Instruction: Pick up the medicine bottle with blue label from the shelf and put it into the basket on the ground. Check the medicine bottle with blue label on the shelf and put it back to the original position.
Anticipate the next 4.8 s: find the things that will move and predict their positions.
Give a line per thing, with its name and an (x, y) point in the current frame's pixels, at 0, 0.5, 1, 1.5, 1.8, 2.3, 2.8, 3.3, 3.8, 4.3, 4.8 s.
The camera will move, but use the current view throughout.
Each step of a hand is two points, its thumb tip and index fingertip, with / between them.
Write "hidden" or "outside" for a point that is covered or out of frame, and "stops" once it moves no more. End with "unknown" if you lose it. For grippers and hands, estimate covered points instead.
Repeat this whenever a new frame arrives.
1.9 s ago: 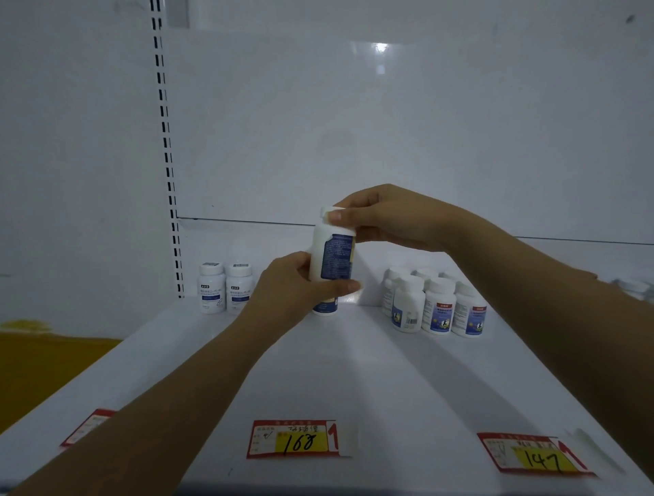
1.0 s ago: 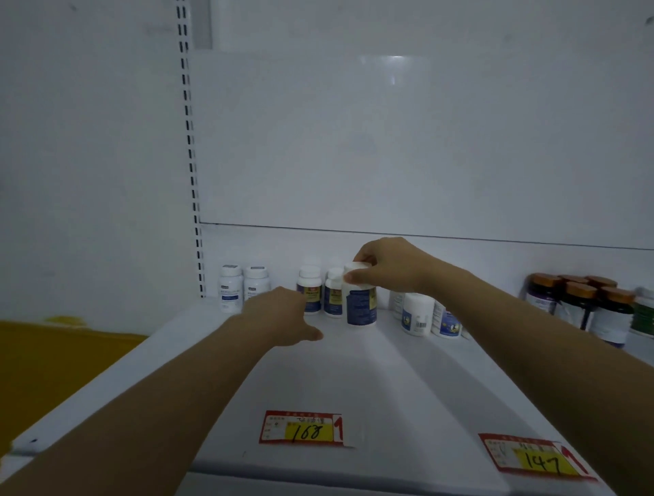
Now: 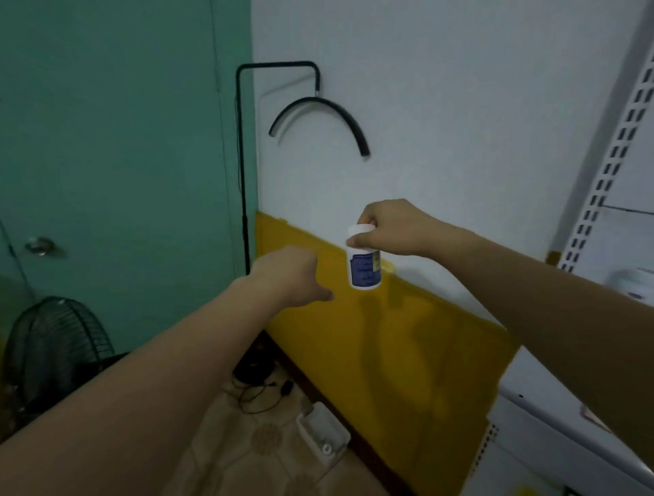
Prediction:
white medicine bottle with blue and yellow label: (364, 259) (298, 244) (313, 293) (320, 387) (314, 428) (316, 437) (316, 422) (316, 422) hidden hidden hidden
left hand: (338, 292)/(312, 277) (286, 275)/(270, 269) (304, 316)/(297, 309) (304, 399)/(301, 388) (305, 436)/(302, 423) (305, 448)/(301, 433) (307, 369)/(303, 360) (325, 282)/(319, 270) (376, 261)/(376, 241) outside outside
right hand: (346, 238)/(357, 230) (292, 239)/(300, 233) (311, 293)/(318, 290) (318, 388)/(322, 382) (313, 430)/(318, 422) (312, 436)/(319, 439) (316, 362)/(320, 355) (336, 273)/(341, 264) (398, 253)/(413, 244) outside outside

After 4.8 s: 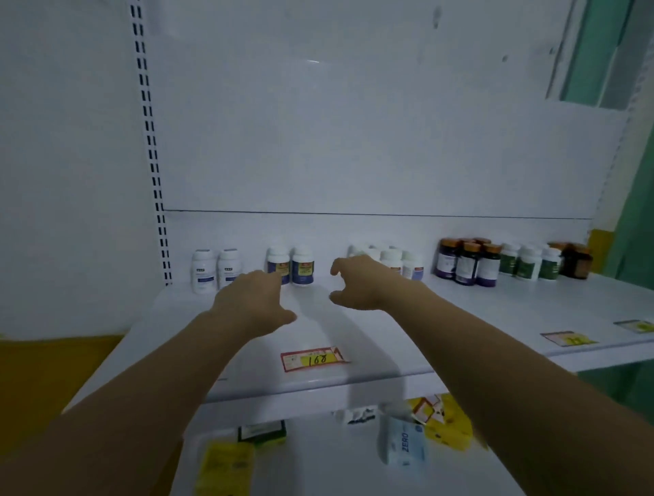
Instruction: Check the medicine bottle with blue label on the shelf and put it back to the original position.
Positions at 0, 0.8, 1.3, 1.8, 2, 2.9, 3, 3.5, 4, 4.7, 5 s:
white medicine bottle with blue and yellow label: (302, 266) (302, 266) (302, 269) (319, 233) (319, 220) (326, 231) (327, 228) (327, 224) (323, 229) (306, 221) (305, 225)
left hand: (299, 308)/(281, 279) (303, 295)/(274, 282) (304, 299)/(276, 284) (323, 268)/(299, 257) (328, 242)/(315, 233) (334, 253)/(327, 246) (335, 252)/(330, 243) (334, 241)/(313, 234) (333, 245)/(313, 239) (317, 243)/(306, 234) (319, 246)/(302, 234)
right hand: (329, 292)/(332, 268) (307, 248)/(306, 237) (294, 252)/(297, 246) (309, 219)/(309, 211) (311, 198)/(316, 201) (316, 205)/(323, 216) (319, 204)/(318, 210) (322, 193)/(320, 201) (315, 199)/(318, 207) (304, 195)/(294, 185) (302, 199)/(299, 204)

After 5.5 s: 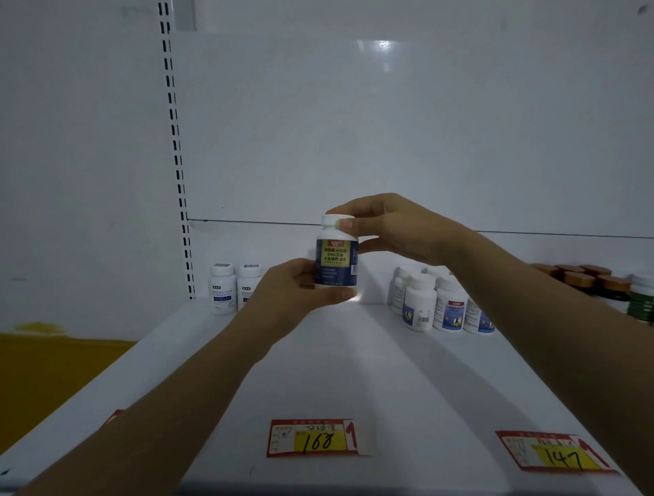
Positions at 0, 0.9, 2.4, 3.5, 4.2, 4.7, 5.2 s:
white medicine bottle with blue and yellow label: (336, 252) (358, 222) (330, 288) (332, 296) stops
white medicine bottle with blue and yellow label: (313, 297) (313, 297) (313, 297) (281, 278) (334, 254) (339, 255) (334, 243)
left hand: (350, 283)/(332, 260) (363, 230)/(358, 234) (329, 335)/(296, 306) (327, 336)/(292, 313) (353, 288)/(342, 268) (358, 287)/(340, 268) (349, 282)/(342, 260)
right hand: (339, 223)/(324, 219) (352, 191)/(348, 204) (325, 275)/(336, 272) (284, 259)/(282, 251) (312, 213)/(323, 225) (315, 208)/(330, 229) (318, 211)/(321, 214)

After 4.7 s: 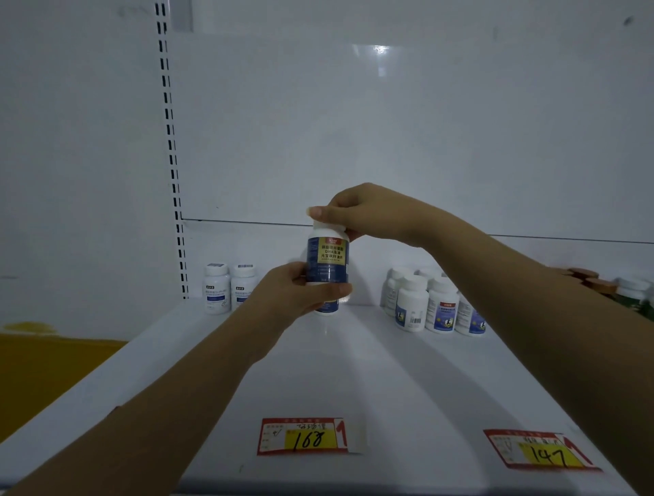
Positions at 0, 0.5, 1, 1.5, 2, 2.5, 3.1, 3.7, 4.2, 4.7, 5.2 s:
white medicine bottle with blue and yellow label: (328, 254) (324, 246) (326, 245) (330, 246) (324, 240) (322, 243) (325, 242) (312, 232) (323, 211) (329, 258) (325, 246)
left hand: (350, 287)/(332, 269) (341, 282)/(335, 261) (348, 283)/(340, 262) (348, 281)/(340, 260) (341, 271)/(332, 257) (341, 266)/(320, 252) (337, 274)/(328, 258) (327, 269)/(314, 232) (332, 236)/(328, 215) (343, 243)/(336, 266) (341, 280)/(323, 254)
right hand: (308, 209)/(324, 230) (311, 211)/(314, 215) (315, 210)/(316, 213) (318, 210)/(318, 214) (324, 200)/(318, 217) (318, 206)/(313, 209) (327, 213)/(314, 217) (307, 235)/(305, 199) (323, 195)/(320, 175) (325, 225)/(321, 243) (321, 221)/(317, 215)

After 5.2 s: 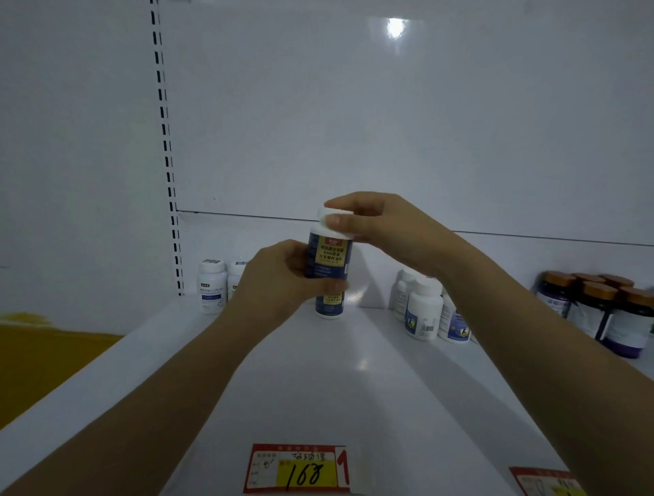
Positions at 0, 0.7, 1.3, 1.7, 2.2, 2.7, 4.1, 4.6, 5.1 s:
white medicine bottle with blue and yellow label: (330, 246) (302, 273) (302, 288) stops
white medicine bottle with small picture label: (423, 310) (423, 310) (423, 310) (423, 310) (423, 310) (470, 313) (542, 264) (536, 261) (533, 261)
left hand: (347, 285)/(328, 255) (326, 343)/(290, 311) (326, 345)/(293, 322) (342, 313)/(324, 309) (439, 342)/(394, 326) (446, 360)/(392, 327) (481, 299)/(448, 275) (468, 295)/(447, 270) (467, 293)/(444, 269)
right hand: (326, 218)/(321, 210) (296, 253)/(298, 239) (303, 255)/(309, 241) (370, 243)/(366, 237) (415, 267)/(416, 261) (413, 286)/(425, 284) (447, 221)/(429, 213) (441, 218)/(423, 212) (443, 217)/(426, 210)

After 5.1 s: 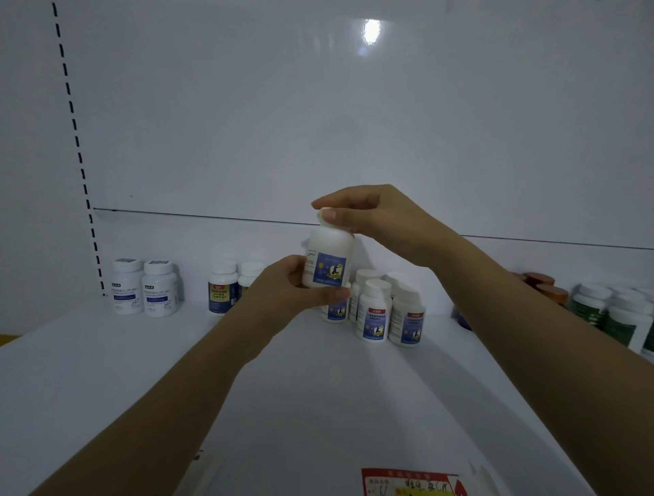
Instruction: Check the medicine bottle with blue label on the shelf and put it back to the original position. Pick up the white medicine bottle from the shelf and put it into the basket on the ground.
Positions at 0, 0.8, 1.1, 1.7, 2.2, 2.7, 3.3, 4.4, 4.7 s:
white medicine bottle with small picture label: (329, 253) (330, 240) (337, 239) (345, 298) (220, 293) outside outside outside outside
left hand: (348, 290)/(336, 266) (343, 276)/(322, 255) (348, 274)/(329, 251) (325, 326)/(294, 324) (213, 332)/(178, 331) outside outside outside outside
right hand: (324, 212)/(313, 206) (333, 205)/(321, 201) (339, 205)/(326, 199) (329, 273)/(332, 257) (194, 268)/(211, 258) outside outside outside outside

